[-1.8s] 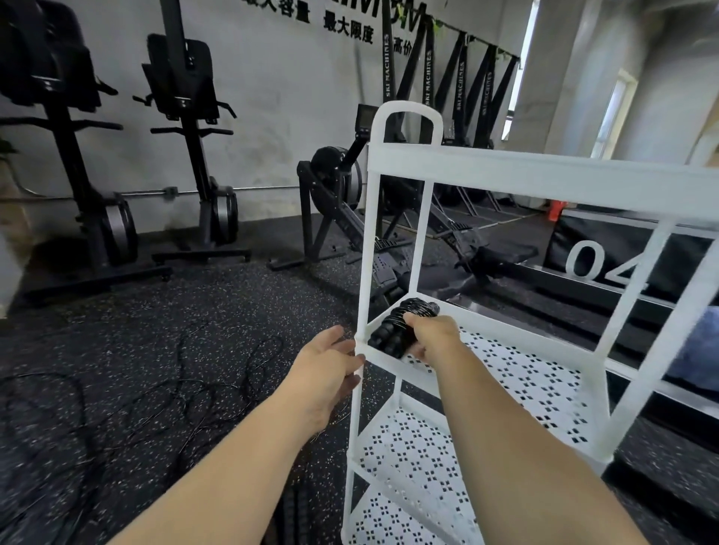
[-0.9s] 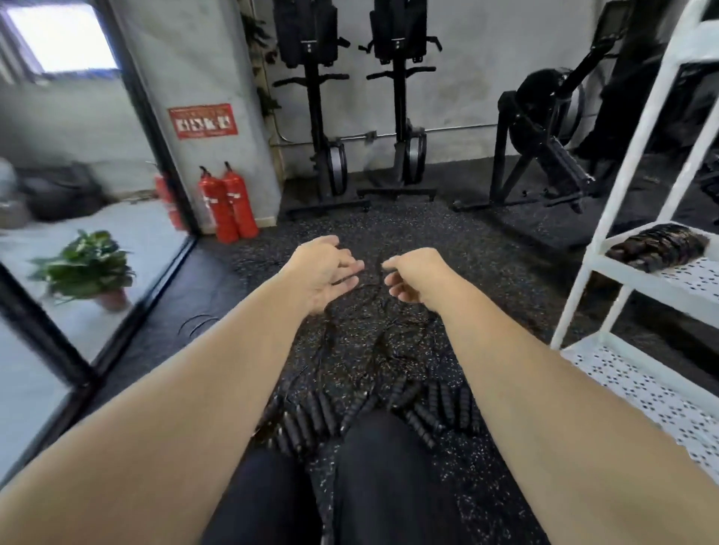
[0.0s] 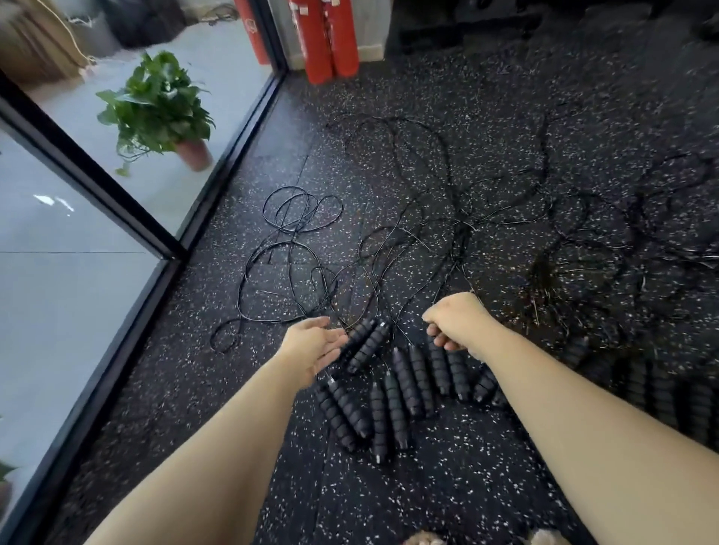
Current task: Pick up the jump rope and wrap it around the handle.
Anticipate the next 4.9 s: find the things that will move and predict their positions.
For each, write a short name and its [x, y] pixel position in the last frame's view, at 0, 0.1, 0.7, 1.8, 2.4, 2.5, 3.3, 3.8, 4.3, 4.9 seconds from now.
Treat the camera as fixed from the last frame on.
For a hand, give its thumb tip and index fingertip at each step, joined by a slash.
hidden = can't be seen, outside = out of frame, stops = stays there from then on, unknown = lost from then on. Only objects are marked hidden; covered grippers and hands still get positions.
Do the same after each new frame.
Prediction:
black jump rope with foam handles: [340, 411] [340, 411] [344, 415] [227, 213] [176, 51] [176, 1] [418, 139] [223, 110] [297, 332] [360, 260]
left hand: [334, 341]/[330, 321] [329, 351]/[325, 334] [357, 394]/[313, 401] [269, 262]/[248, 203] [301, 129]/[338, 10] [296, 22]/outside [473, 115]/[474, 77] [266, 62]/[253, 55] [370, 257]/[360, 234] [344, 326]/[360, 256]
right hand: [427, 318]/[425, 325] [419, 325]/[416, 330] [421, 347]/[415, 350] [423, 273]/[415, 280] [453, 150]/[458, 189] [468, 184]/[472, 217] [444, 180]/[432, 178] [565, 175]/[548, 192] outside outside/[687, 40]

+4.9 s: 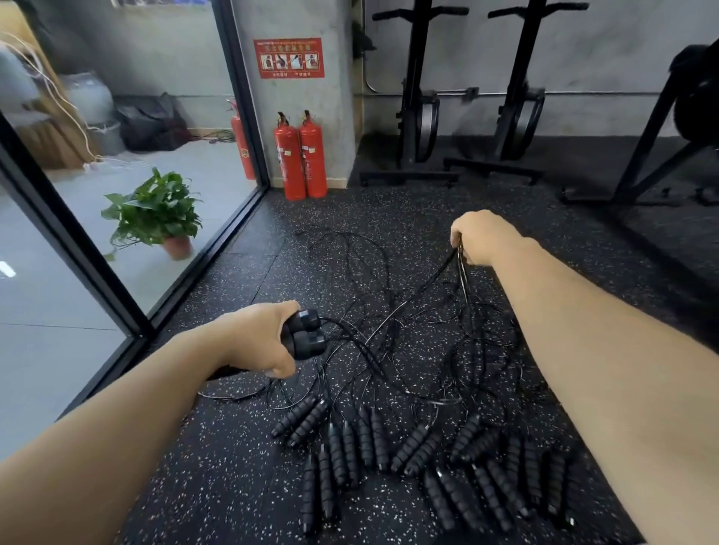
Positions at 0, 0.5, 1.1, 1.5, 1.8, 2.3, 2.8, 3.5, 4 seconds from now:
black jump rope with foam handles: [286, 340] [314, 347] [332, 412] [400, 428] [380, 436] [315, 341] [285, 346] [332, 320] [321, 321]
left hand: [277, 373]/[291, 339] [301, 382]/[317, 339] [332, 467]/[324, 417] outside/[415, 412] [394, 515]/[385, 452] [355, 414]/[326, 355] [282, 346]/[265, 313] [334, 395]/[307, 332] [339, 369]/[314, 326]
right hand: [478, 248]/[455, 246] [393, 281]/[392, 292] [448, 303]/[459, 368] [396, 350]/[401, 389] unknown

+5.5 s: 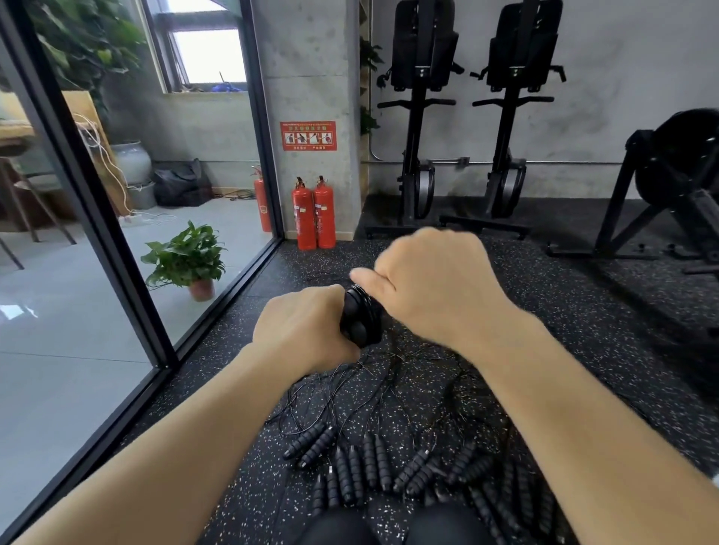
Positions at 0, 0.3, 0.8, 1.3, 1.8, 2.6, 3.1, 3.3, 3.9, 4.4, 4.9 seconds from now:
black jump rope with foam handles: [356, 317] [385, 349] [387, 358] [370, 333] [367, 322] [359, 296] [378, 307] [385, 333] [394, 349] [399, 308] [349, 281]
left hand: [355, 339]/[341, 313] [375, 371]/[365, 335] [378, 391]/[389, 341] [378, 367]/[371, 337] [380, 347]/[368, 331] [360, 304]/[334, 295] [374, 317]/[355, 297] [376, 345]/[362, 314] [383, 356]/[385, 331] [406, 333]/[409, 285] [350, 306]/[331, 294]
right hand: [344, 257]/[405, 285] [348, 247]/[412, 270] [358, 303]/[404, 322] [397, 330]/[390, 343] [385, 315]/[394, 345] [413, 317]/[418, 354] [375, 226]/[423, 250] [352, 241]/[420, 260] [363, 280]/[423, 302] [409, 326]/[410, 346] [402, 313]/[399, 346]

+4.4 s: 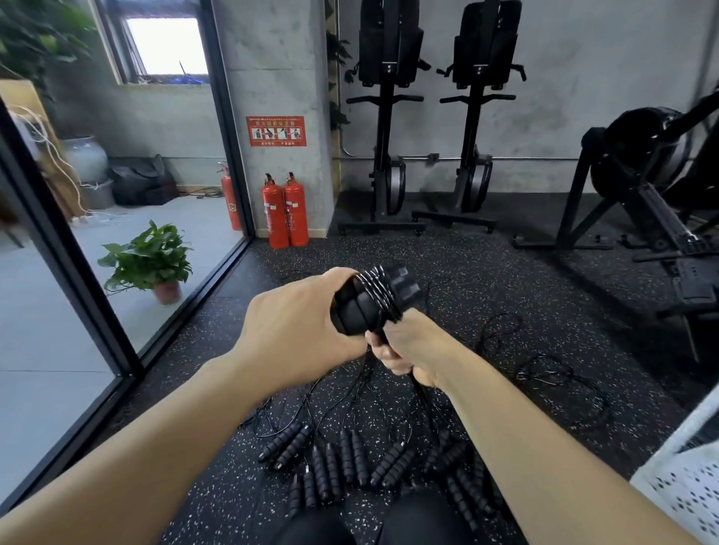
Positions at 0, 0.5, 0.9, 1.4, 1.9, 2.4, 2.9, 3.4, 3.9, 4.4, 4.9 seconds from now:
black jump rope with foam handles: [362, 303] [311, 278] [310, 283] [382, 333] [400, 341] [407, 341] [358, 292] [363, 310] [335, 304] [368, 333] [384, 356]
left hand: [368, 328]/[371, 280] [314, 304]/[294, 292] [309, 301]/[287, 298] [372, 339]/[355, 310] [374, 357]/[373, 319] [399, 366]/[412, 308] [349, 307]/[333, 289] [356, 343]/[340, 316] [335, 333]/[310, 318] [342, 350]/[332, 321] [350, 377]/[342, 342]
right hand: [374, 321]/[374, 341] [365, 308]/[363, 341] [349, 271]/[373, 315] [326, 223]/[394, 245] [350, 267]/[413, 280] [411, 323]/[410, 335] [355, 318]/[368, 345] [361, 306]/[377, 348] [378, 307]/[396, 358] [328, 241]/[392, 264] [326, 272]/[389, 296]

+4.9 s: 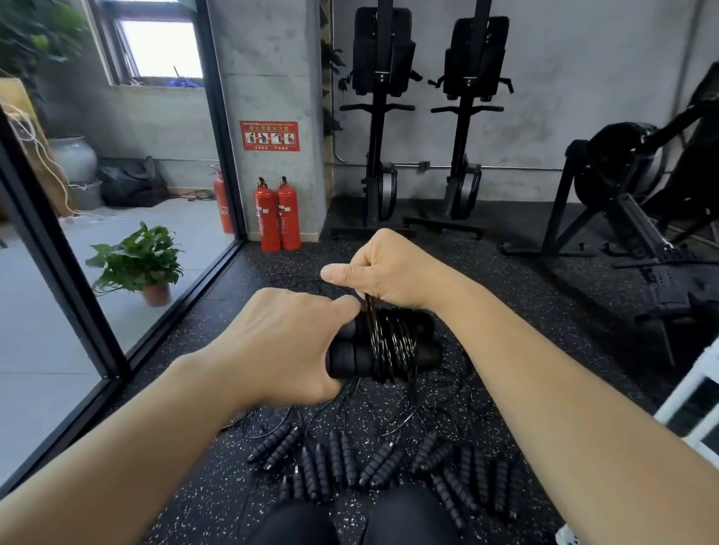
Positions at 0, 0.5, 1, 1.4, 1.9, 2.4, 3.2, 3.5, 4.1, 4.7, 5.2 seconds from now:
black jump rope with foam handles: [373, 346] [391, 355] [398, 333] [330, 286] [360, 320] [371, 332] [351, 267] [326, 257] [343, 290] [375, 304] [366, 259]
left hand: [341, 366]/[335, 333] [351, 373]/[369, 332] [370, 365]/[398, 303] [317, 316]/[306, 287] [329, 330]/[330, 298] [340, 341]/[335, 313] [342, 299]/[332, 256] [314, 281]/[293, 271] [320, 296]/[315, 271] [345, 341]/[363, 260] [344, 319]/[356, 293]
right hand: [320, 268]/[378, 291] [357, 303]/[380, 329] [395, 319]/[395, 328] [348, 312]/[359, 342] [320, 244]/[371, 264] [319, 267]/[383, 272] [346, 291]/[346, 319] [327, 311]/[344, 339] [318, 245]/[347, 248] [348, 265]/[371, 297] [359, 287]/[364, 315]

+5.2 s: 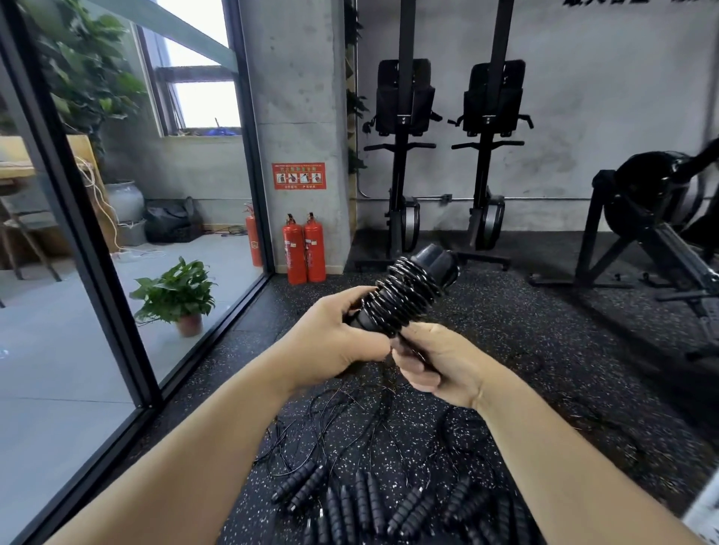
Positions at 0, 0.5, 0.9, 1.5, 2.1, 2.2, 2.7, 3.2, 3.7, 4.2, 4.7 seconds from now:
black jump rope with foam handles: [398, 297] [354, 298] [369, 304] [370, 303] [376, 311] [383, 313] [378, 316] [369, 314] [371, 310] [374, 320] [351, 330]
left hand: [377, 355]/[388, 329] [363, 339]/[355, 336] [370, 340]/[363, 332] [368, 336]/[363, 341] [378, 349]/[371, 325] [383, 348]/[380, 302] [371, 340]/[387, 340] [357, 340]/[369, 336] [367, 334]/[384, 315] [373, 330]/[387, 334] [341, 334]/[354, 337]
right hand: [390, 324]/[396, 351] [396, 349]/[403, 374] [392, 352]/[416, 369] [380, 369]/[415, 374] [381, 335]/[402, 358] [385, 337]/[406, 367] [372, 330]/[398, 371] [373, 347]/[385, 378] [376, 343]/[384, 374] [382, 342]/[407, 383] [383, 345]/[387, 348]

